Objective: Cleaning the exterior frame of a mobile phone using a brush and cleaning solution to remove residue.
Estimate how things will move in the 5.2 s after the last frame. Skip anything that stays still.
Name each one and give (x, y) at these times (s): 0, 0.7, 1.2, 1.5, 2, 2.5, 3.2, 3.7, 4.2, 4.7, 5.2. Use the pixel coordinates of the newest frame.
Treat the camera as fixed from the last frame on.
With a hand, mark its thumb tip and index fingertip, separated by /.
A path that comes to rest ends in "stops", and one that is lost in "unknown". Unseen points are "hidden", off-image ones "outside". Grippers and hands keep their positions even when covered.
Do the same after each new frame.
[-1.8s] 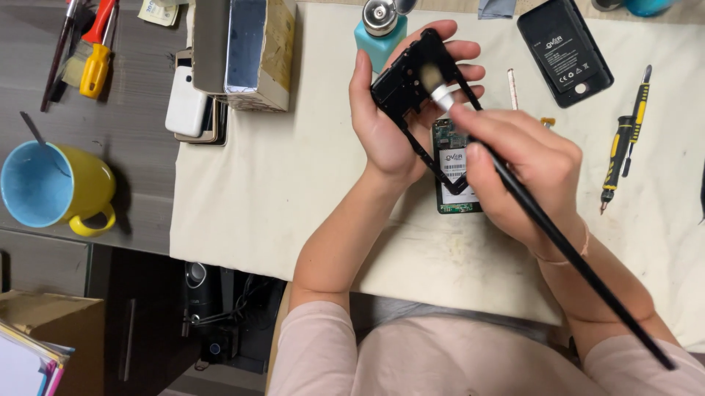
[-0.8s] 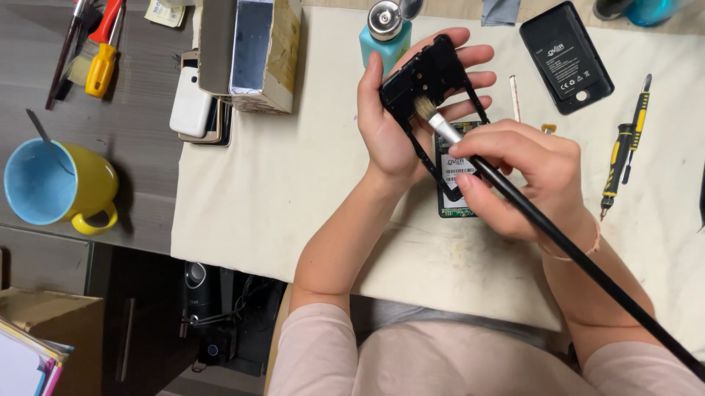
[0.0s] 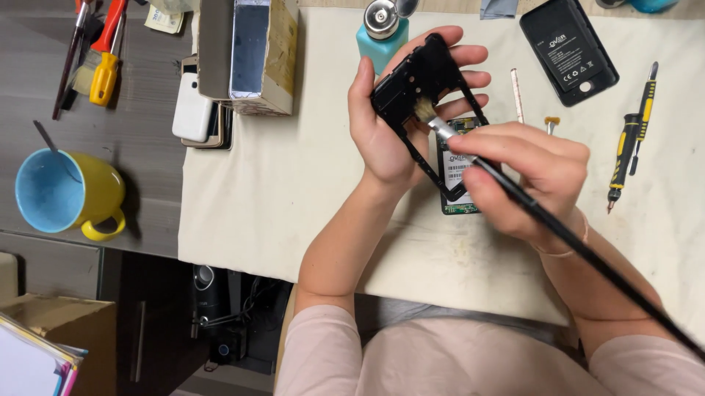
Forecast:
black plastic phone frame: (436, 112) (439, 117) (436, 115) (438, 114) (443, 116) (443, 113) (426, 110) (393, 99) (370, 91) (350, 87) (346, 88)
long black-handled brush: (567, 236) (555, 233) (573, 220) (558, 224) (529, 218) (528, 200) (598, 187) (586, 183) (569, 199) (558, 247) (552, 262)
left hand: (369, 56)/(456, 38) (372, 59)/(459, 41) (373, 58)/(458, 42) (374, 60)/(458, 43) (385, 56)/(469, 47) (376, 48)/(486, 28) (366, 30)/(471, 33) (301, 37)/(408, 30) (269, 48)/(369, 26) (240, 73)/(304, 27) (239, 70)/(303, 27)
right hand: (468, 164)/(457, 140) (464, 164)/(442, 150) (496, 133)/(470, 117) (476, 148)/(451, 140) (463, 150)/(438, 139) (482, 125)/(468, 104) (525, 128)/(500, 120) (520, 136)/(491, 134) (495, 145)/(473, 140) (481, 172)/(451, 172) (484, 173)/(450, 176)

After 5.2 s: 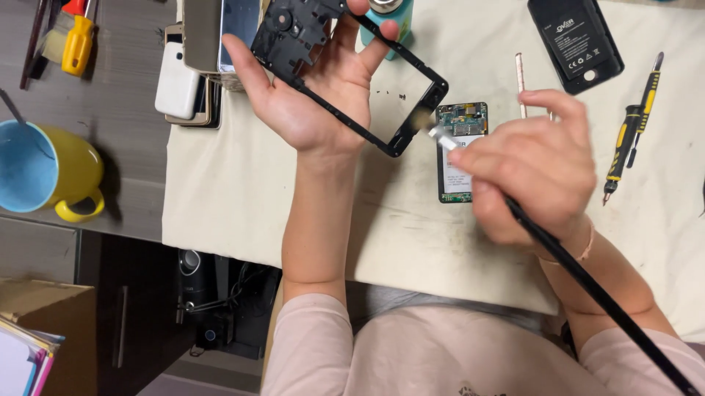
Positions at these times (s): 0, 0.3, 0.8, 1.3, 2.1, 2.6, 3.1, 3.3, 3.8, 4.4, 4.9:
black plastic phone frame: (347, 64) (342, 61) (338, 65) (342, 66) (347, 65) (456, 86) (452, 86) (447, 77) (440, 84) stops
long black-handled brush: (560, 255) (562, 247) (572, 235) (563, 230) (539, 224) (545, 188) (537, 185) (505, 202) (492, 200) (533, 168) (530, 177)
left hand: (230, 38)/outside (217, 46)/outside (207, 48)/outside (215, 45)/outside (228, 36)/outside (395, 21)/(483, 26) (393, 34)/(465, 16) (383, 31)/(466, 11) (370, 33)/(452, 24) (371, 30)/(453, 24) (373, 27)/(462, 5)
right hand: (493, 160)/(455, 163) (475, 168)/(441, 167) (508, 152)/(481, 143) (488, 156)/(461, 149) (471, 174)/(443, 174) (485, 149)/(472, 130) (501, 144)/(461, 97) (464, 158)/(431, 118) (454, 160)/(426, 122) (493, 123)/(476, 80) (487, 129)/(466, 92)

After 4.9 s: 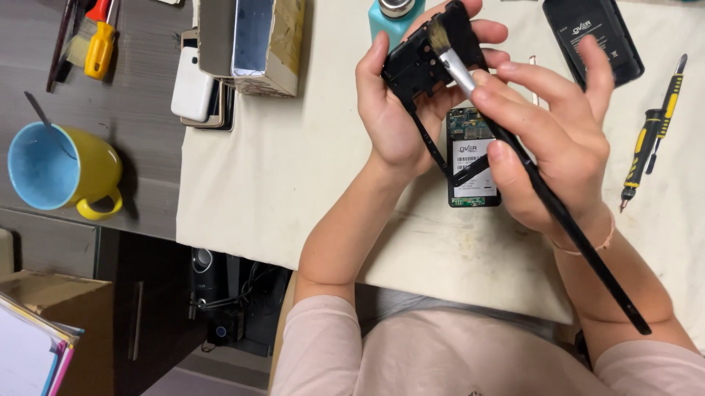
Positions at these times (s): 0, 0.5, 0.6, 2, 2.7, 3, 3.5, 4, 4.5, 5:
black plastic phone frame: (446, 88) (437, 88) (426, 87) (379, 70) (376, 71) (384, 77) (445, 104) (416, 97) (417, 118) (466, 143)
long black-handled brush: (540, 184) (553, 189) (552, 187) hidden (535, 203) (534, 189) hidden outside (665, 228) (665, 228)
blue double-ended brush: (553, 172) (553, 172) (553, 172) (553, 172) (553, 172) (553, 172) (553, 172) (553, 172) (553, 172) (574, 154)
left hand: (382, 33)/(471, 10) (367, 28)/(458, 22) (350, 24)/(436, 16) (294, 32)/(342, 3) (285, 35)/(334, 7) (298, 25)/(351, 7) (391, 26)/(487, 40) (378, 23)/(390, 40) (386, 83)/(395, 90) (438, 110)/(445, 93)
right hand: (495, 135)/(474, 97) (512, 126)/(508, 106) (516, 130)/(507, 117) (511, 155)/(501, 158) (499, 163)/(494, 157) (531, 135)/(526, 132) (576, 125)/(577, 107) outside (617, 191)/(639, 198) (553, 143)/(561, 133)

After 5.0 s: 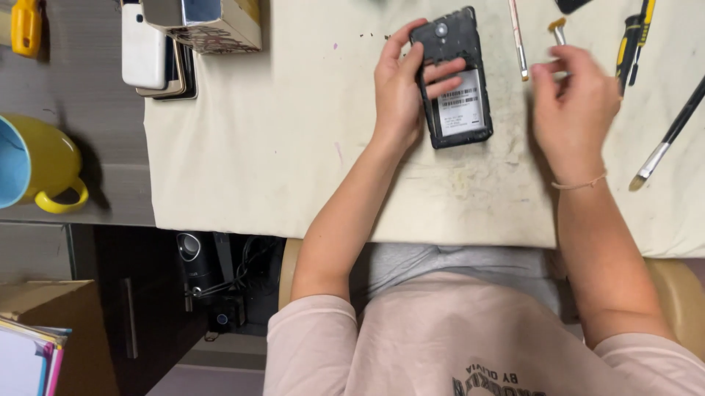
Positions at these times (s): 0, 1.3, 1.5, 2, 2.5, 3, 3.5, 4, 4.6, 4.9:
black plastic phone frame: (452, 77) (458, 82) (457, 82) (459, 81) (466, 84) (465, 90) (467, 85) (446, 104) (433, 82) (425, 62)
opened phone with white barcode label: (456, 92) (459, 85) (458, 86) (460, 83) (467, 85) (465, 91) (468, 86) (449, 105) (434, 83) (427, 63)
left hand: (419, 44)/(424, 25) (447, 140)/(428, 38) (445, 142)/(430, 41) (448, 141)/(428, 41) (447, 138)/(438, 46) (456, 155)/(440, 60) (456, 154)/(441, 60) (422, 33)/(407, 80) (404, 36)/(407, 81) (402, 31)/(399, 77)
right hand: (540, 65)/(547, 53) (482, 61)/(483, 62) (481, 63)/(492, 74) (484, 62)/(485, 60) (490, 33)/(493, 40) (461, 27)/(478, 33) (468, 23)/(475, 10) (457, 28)/outside (461, 25)/(457, 66) (450, 41)/(440, 74)

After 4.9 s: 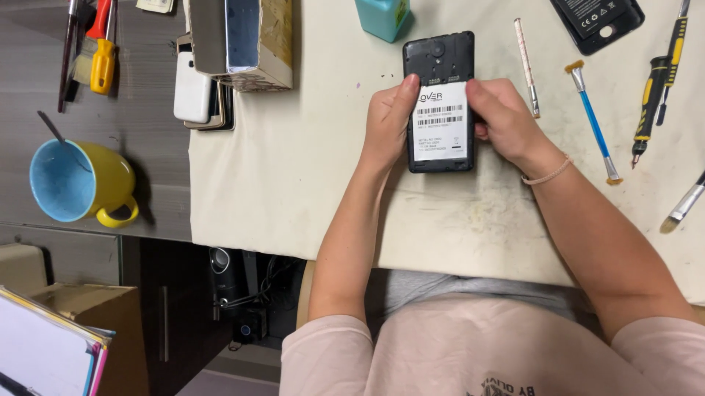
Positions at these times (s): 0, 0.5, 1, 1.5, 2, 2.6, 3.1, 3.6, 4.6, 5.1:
black plastic phone frame: (439, 103) (459, 78) (464, 50) (444, 36) (447, 37) (453, 38) (461, 46) (431, 82) (447, 113) (447, 117)
opened phone with white barcode label: (439, 107) (458, 81) (464, 53) (444, 40) (448, 42) (453, 42) (460, 49) (431, 86) (447, 111) (447, 115)
left hand: (416, 79)/(414, 118) (427, 85)/(437, 122) (428, 95)/(416, 139) (419, 85)/(421, 135) (446, 97)/(441, 143) (449, 98)/(434, 150) (428, 90)/(417, 137) (416, 90)/(411, 127) (457, 124)/(460, 98) (461, 121)/(459, 108)
right hand: (464, 84)/(455, 112) (486, 62)/(460, 88) (483, 77)/(481, 109) (456, 90)/(472, 130) (452, 99)/(465, 137) (455, 100)/(479, 132) (460, 93)/(485, 131) (456, 109)/(481, 139) (468, 103)/(472, 92) (468, 110)/(476, 102)

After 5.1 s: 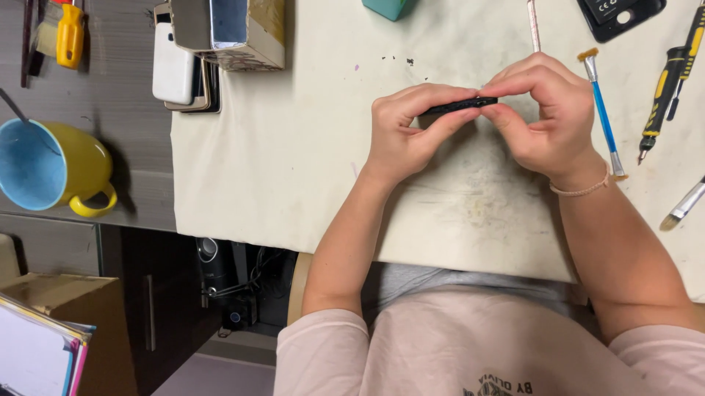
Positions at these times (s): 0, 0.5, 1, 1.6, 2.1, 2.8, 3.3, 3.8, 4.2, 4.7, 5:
black plastic phone frame: (458, 107) (430, 111) (497, 63) (492, 26) (494, 23) (489, 85) stops
opened phone with white barcode label: (458, 105) (433, 115) (495, 68) (492, 31) (493, 28) (489, 88) stops
thin white patterned brush: (534, 27) (534, 27) (534, 27) (534, 27) (534, 27) (534, 27) (534, 27) (534, 27) (534, 27) (564, 41) (566, 42)
left hand: (474, 112)/(473, 98) (436, 95)/(432, 78) (459, 87)/(455, 128) (460, 80)/(450, 130) (436, 70)/(427, 94) (351, 29)/(381, 47) (352, 25)/(379, 42) stops
right hand: (481, 99)/(490, 90) (452, 123)/(481, 126) (522, 73)/(523, 129) (497, 70)/(499, 119) (483, 82)/(504, 119) unknown

